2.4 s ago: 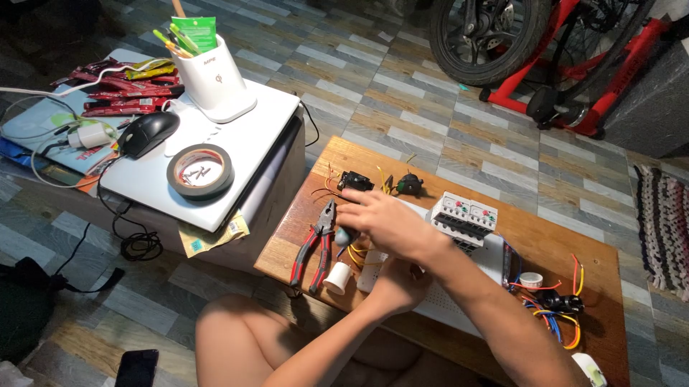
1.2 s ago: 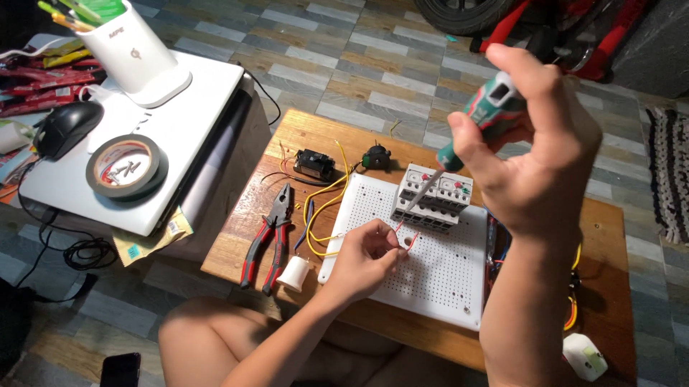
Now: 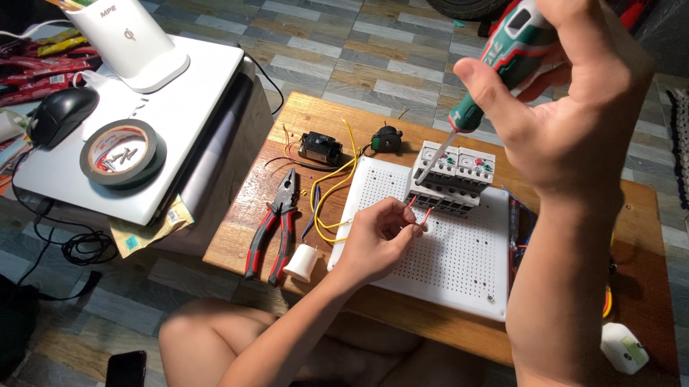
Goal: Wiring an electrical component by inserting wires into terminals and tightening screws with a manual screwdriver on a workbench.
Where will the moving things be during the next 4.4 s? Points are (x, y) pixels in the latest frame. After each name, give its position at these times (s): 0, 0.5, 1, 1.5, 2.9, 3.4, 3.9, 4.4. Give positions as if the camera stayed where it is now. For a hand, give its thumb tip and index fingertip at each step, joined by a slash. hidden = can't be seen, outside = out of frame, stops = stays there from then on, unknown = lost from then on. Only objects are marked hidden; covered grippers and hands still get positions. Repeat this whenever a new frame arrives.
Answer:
green and red screwdriver: (472, 108) (470, 113) (471, 113) (476, 115) (482, 119) (493, 127) (491, 123) (493, 117)
right hand: (458, 56)/(517, 28) (469, 61)/(504, 55) (495, 53)/(517, 41) (504, 75)/(525, 31) (518, 69)/(523, 24) (531, 74)/(532, 33) (493, 89)/(528, 24) (506, 54)/(525, 35)

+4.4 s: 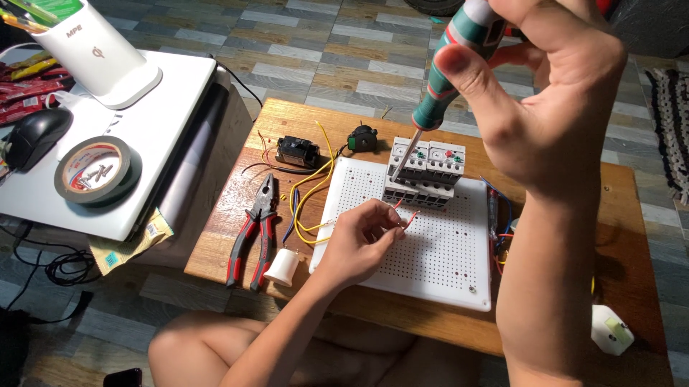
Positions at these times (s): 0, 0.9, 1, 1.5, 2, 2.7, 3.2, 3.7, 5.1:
green and red screwdriver: (435, 103) (441, 105) (439, 105) (441, 102) (461, 96) (436, 111) (426, 109) stops
left hand: (401, 230)/(395, 229) (410, 217)/(405, 217) (411, 216)/(404, 215) (408, 212)/(400, 212) (399, 204)/(389, 201) (401, 201)/(402, 217) stops
right hand: (438, 40)/(457, 20) (464, 51)/(448, 17) (463, 51)/(447, 18) (475, 44)/(463, 28) (512, 25)/outside (430, 60)/outside (449, 62)/outside (473, 71)/(464, 6) (443, 41)/(476, 17)

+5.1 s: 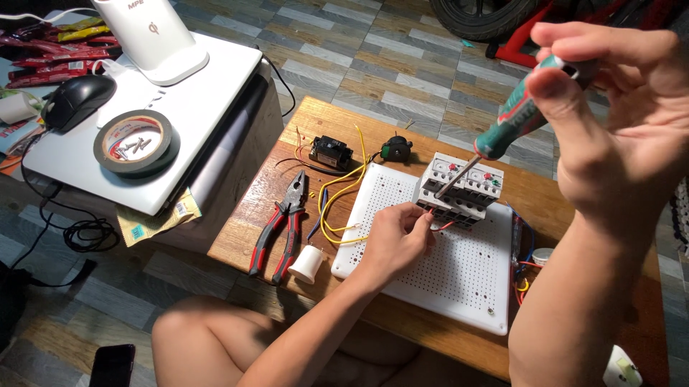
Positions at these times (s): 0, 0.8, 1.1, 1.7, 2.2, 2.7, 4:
green and red screwdriver: (501, 134) (510, 130) (508, 132) (507, 132) (517, 133) (518, 137) (509, 132)
right hand: (536, 69)/(572, 52) (569, 70)/(572, 37) (574, 67)/(558, 33) (506, 85)/(551, 48) (590, 61)/(548, 68) (558, 74)/(570, 49) (539, 67)/(546, 41)

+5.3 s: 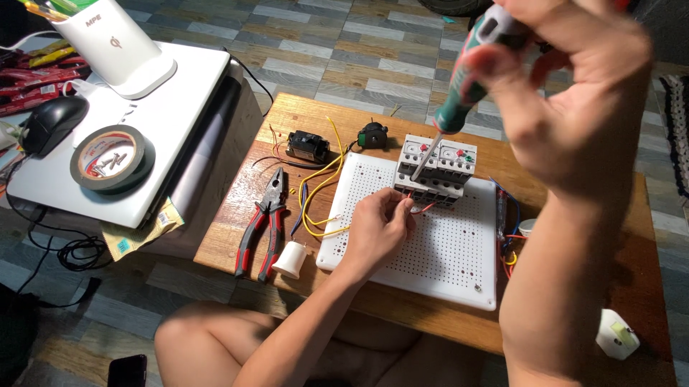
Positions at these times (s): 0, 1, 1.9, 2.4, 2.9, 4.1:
right hand: (471, 39)/(475, 36) (488, 48)/(465, 42) (465, 49)/(470, 38) (446, 44)/(476, 33) (454, 40)/(469, 22) (441, 40)/(490, 36)

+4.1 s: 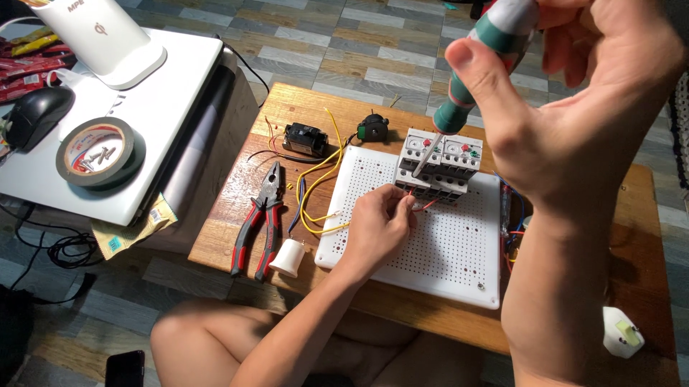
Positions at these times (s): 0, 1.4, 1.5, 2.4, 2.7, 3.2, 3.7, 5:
green and red screwdriver: (458, 105) (468, 107) (470, 106) (577, 96) (555, 94) (559, 97) (552, 96) (528, 110)
short red jumper wire: (422, 207) (422, 207) (422, 207) (424, 205) (436, 203) (439, 196) stops
left hand: (412, 197)/(412, 211) (414, 197)/(414, 212) (413, 197)/(413, 211) (421, 210)/(409, 222) (426, 213)/(419, 218) (430, 202)/(426, 204) (437, 202)/(422, 207) (442, 203)/(422, 209)
right hand: (451, 25)/(506, 20) (470, 8)/(533, 26) (475, 2)/(530, 26) outside/(672, 4) outside/(622, 13) outside/(628, 25) (618, 2)/outside (568, 65)/(613, 5)

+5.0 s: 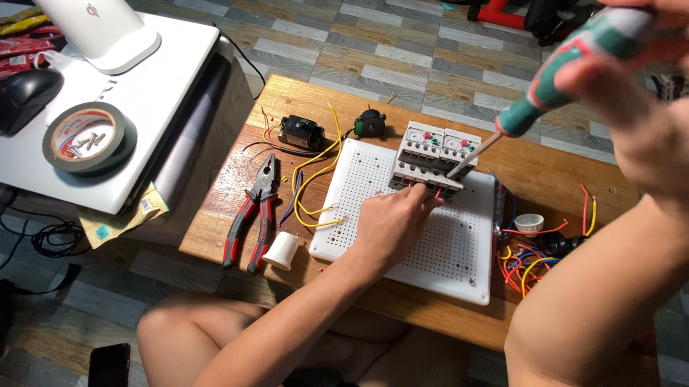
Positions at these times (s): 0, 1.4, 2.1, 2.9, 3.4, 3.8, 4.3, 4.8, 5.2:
right hand: (573, 63)/(619, 5) (599, 25)/(622, 13) (617, 39)/outside (645, 1)/(624, 4) (616, 15)/(592, 25) (590, 16)/(588, 28) (554, 17)/(610, 14) (554, 17)/(573, 46) (549, 24)/(568, 59)

